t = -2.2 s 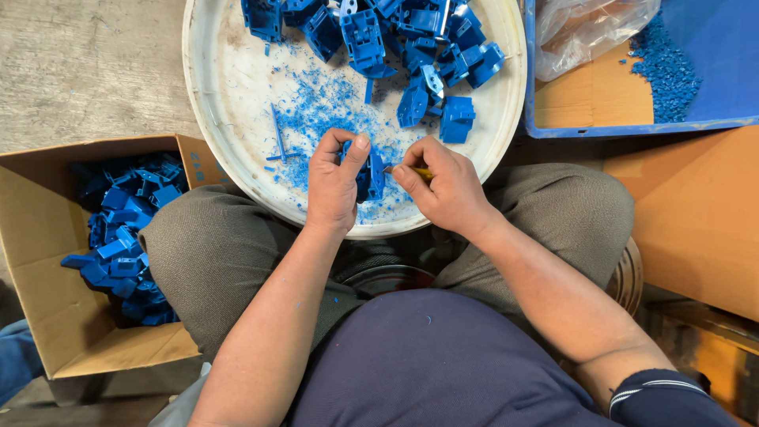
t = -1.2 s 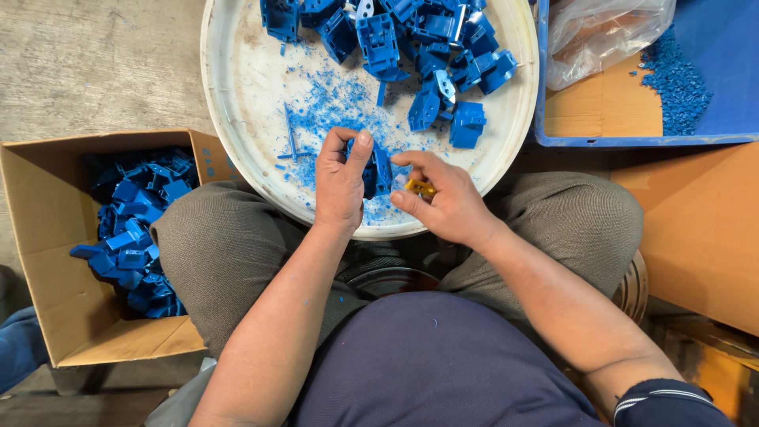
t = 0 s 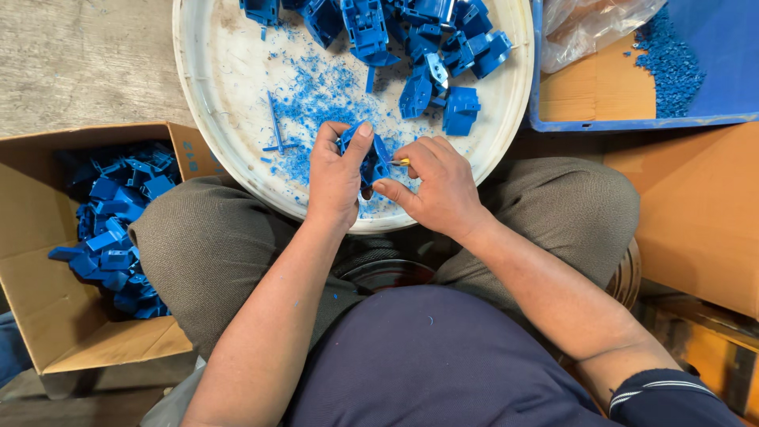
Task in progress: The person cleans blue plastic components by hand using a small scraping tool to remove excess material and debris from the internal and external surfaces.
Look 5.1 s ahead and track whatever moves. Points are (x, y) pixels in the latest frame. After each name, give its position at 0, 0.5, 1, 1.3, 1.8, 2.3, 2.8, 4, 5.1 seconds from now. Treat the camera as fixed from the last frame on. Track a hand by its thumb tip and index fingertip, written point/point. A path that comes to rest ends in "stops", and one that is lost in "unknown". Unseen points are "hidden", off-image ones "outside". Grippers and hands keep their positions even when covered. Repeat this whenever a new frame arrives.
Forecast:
blue plastic housing: (371, 159) (371, 160) (373, 160) (373, 161) (375, 160) (373, 162) (371, 155) (375, 160) (396, 130)
yellow utility knife: (409, 163) (408, 166) (407, 165) (406, 165) (405, 165) (409, 192) (413, 169) (413, 176) (431, 139)
left hand: (364, 127)/(355, 138) (364, 125)/(355, 136) (364, 125)/(356, 138) (364, 125)/(356, 138) (365, 125)/(357, 138) (373, 127)/(361, 137) (343, 121)/(359, 136) (349, 122)/(359, 145) (393, 117)/(385, 95)
right hand: (374, 189)/(398, 162) (373, 189)/(400, 165) (374, 188)/(401, 165) (374, 188)/(401, 165) (373, 187)/(399, 162) (375, 205)/(412, 197) (377, 193)/(406, 171) (377, 194)/(409, 179) (408, 150)/(414, 157)

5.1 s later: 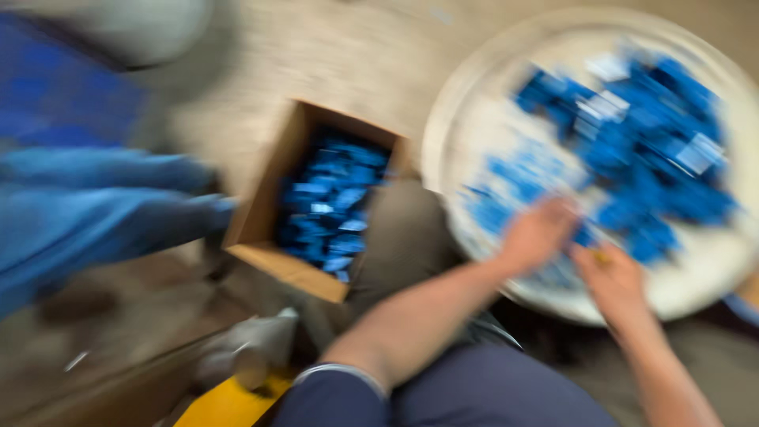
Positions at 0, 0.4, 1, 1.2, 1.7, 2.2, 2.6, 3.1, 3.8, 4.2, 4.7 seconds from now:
blue plastic housing: (579, 231) (593, 231) (555, 259) (550, 261) (550, 262) (552, 262) (553, 262) stops
yellow utility knife: (602, 256) (627, 265) (594, 270) (589, 270) (585, 270) (582, 280) (579, 285) (577, 290) (604, 271) stops
left hand: (584, 221)/(584, 202) (601, 215)/(577, 200) (569, 228)/(565, 228) (566, 232)/(563, 230) (566, 233)/(560, 231) (568, 233)/(562, 230) (568, 233)/(560, 230) (569, 229)/(561, 228) (556, 221)/(556, 240) stops
right hand: (575, 253)/(576, 262) (620, 238)/(618, 251) (548, 286)/(581, 264) (541, 290)/(576, 266) (536, 291)/(579, 274) (536, 286)/(581, 285) (538, 282)/(578, 291) (541, 280)/(577, 296) (570, 272)/(592, 265) (570, 271)/(590, 265) (570, 269)/(589, 270)

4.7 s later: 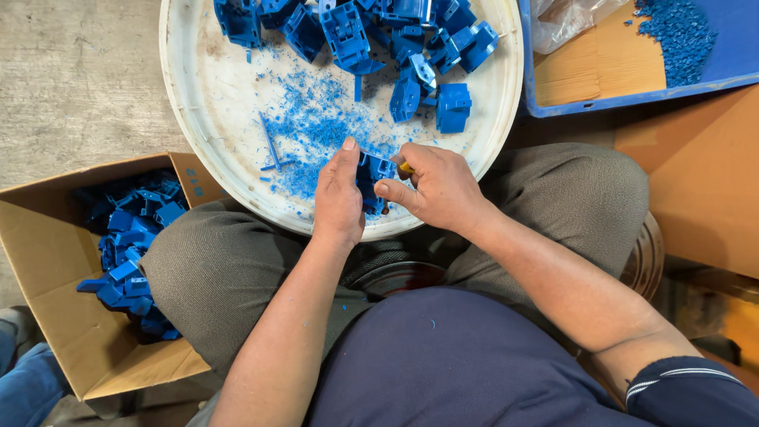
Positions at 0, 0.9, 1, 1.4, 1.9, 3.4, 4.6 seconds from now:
blue plastic housing: (375, 180) (374, 184) (374, 184) (367, 179) (372, 175) (368, 166) (370, 184)
left hand: (347, 144)/(360, 162) (355, 143)/(369, 168) (354, 142)/(367, 168) (343, 142)/(353, 171) (351, 144)/(355, 171) (361, 168)/(352, 155) (358, 147)/(364, 166)
right hand: (374, 193)/(402, 172) (372, 194)/(407, 180) (374, 193)/(410, 183) (374, 191)/(406, 188) (370, 196)/(396, 172) (368, 191)/(404, 185) (366, 227)/(393, 176)

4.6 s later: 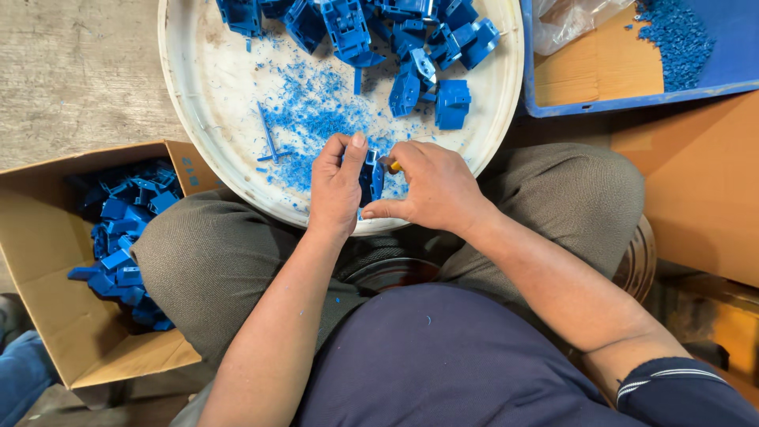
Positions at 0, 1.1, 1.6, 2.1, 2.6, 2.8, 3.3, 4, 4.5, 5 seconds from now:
blue plastic housing: (370, 177) (368, 173) (367, 170) (368, 170) (367, 167) (368, 165) (360, 164) (360, 160) (365, 169) (376, 183)
yellow utility knife: (397, 167) (395, 174) (397, 177) (396, 177) (398, 183) (399, 188) (399, 177) (399, 179) hidden hidden
left hand: (359, 139)/(364, 158) (359, 136)/(364, 157) (359, 132)/(364, 155) (359, 131)/(364, 153) (353, 128)/(360, 152) (350, 127)/(357, 151) (327, 141)/(333, 143) (324, 141)/(333, 140) (343, 137)/(352, 149) (370, 141)/(370, 159)
right hand: (366, 219)/(394, 169) (364, 213)/(392, 178) (363, 210)/(392, 180) (363, 209)/(391, 179) (362, 206)/(398, 187) (364, 205)/(400, 191) (366, 194)/(401, 185) (368, 184)/(400, 191) (408, 142)/(403, 149) (390, 156)/(402, 155)

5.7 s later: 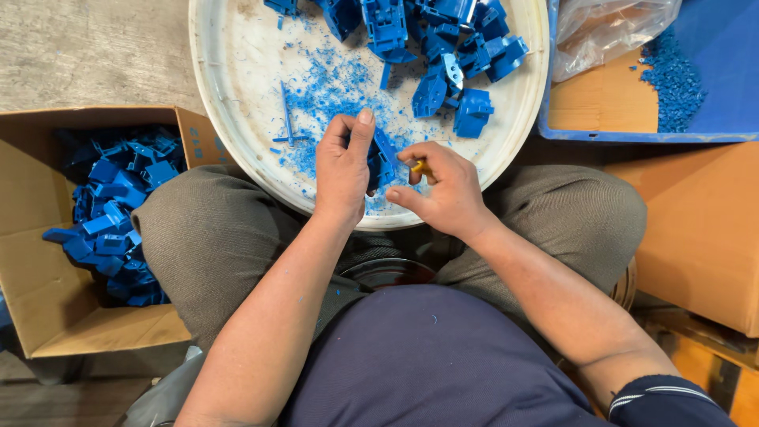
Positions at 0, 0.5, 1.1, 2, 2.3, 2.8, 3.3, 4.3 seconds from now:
blue plastic housing: (379, 159) (382, 161) (382, 161) (381, 162) (384, 169) (388, 170) (381, 136) (247, 141)
yellow utility knife: (419, 170) (416, 169) (415, 165) (423, 166) (435, 166) (427, 172) (411, 141) hidden
left hand: (365, 117)/(366, 142) (369, 118)/(370, 140) (370, 118)/(369, 144) (369, 115)/(368, 142) (385, 126)/(376, 151) (383, 125)/(380, 148) (386, 98)/(386, 113) (249, 127)/(232, 111)
right hand: (390, 196)/(406, 162) (382, 194)/(411, 173) (383, 188)/(408, 165) (380, 200)/(406, 166) (379, 203)/(412, 181) (381, 205)/(416, 178) (395, 152)/(384, 134) unknown

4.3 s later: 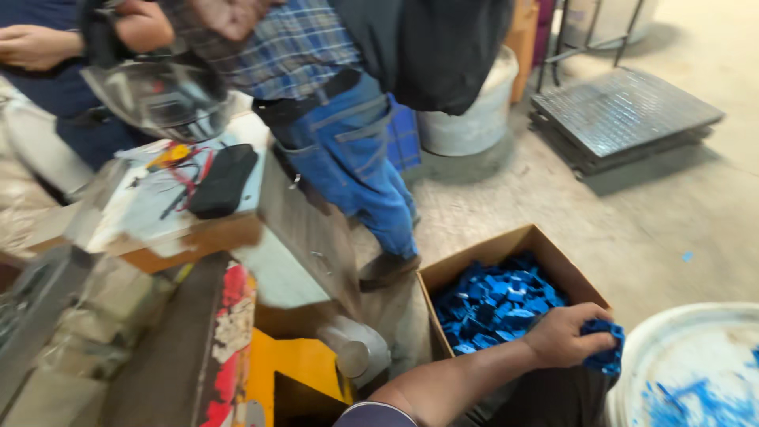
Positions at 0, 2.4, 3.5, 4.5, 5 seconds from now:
blue plastic housing: (602, 345) (573, 304) hidden outside outside
left hand: (618, 343)/(612, 329) (580, 297)/(577, 291) unknown

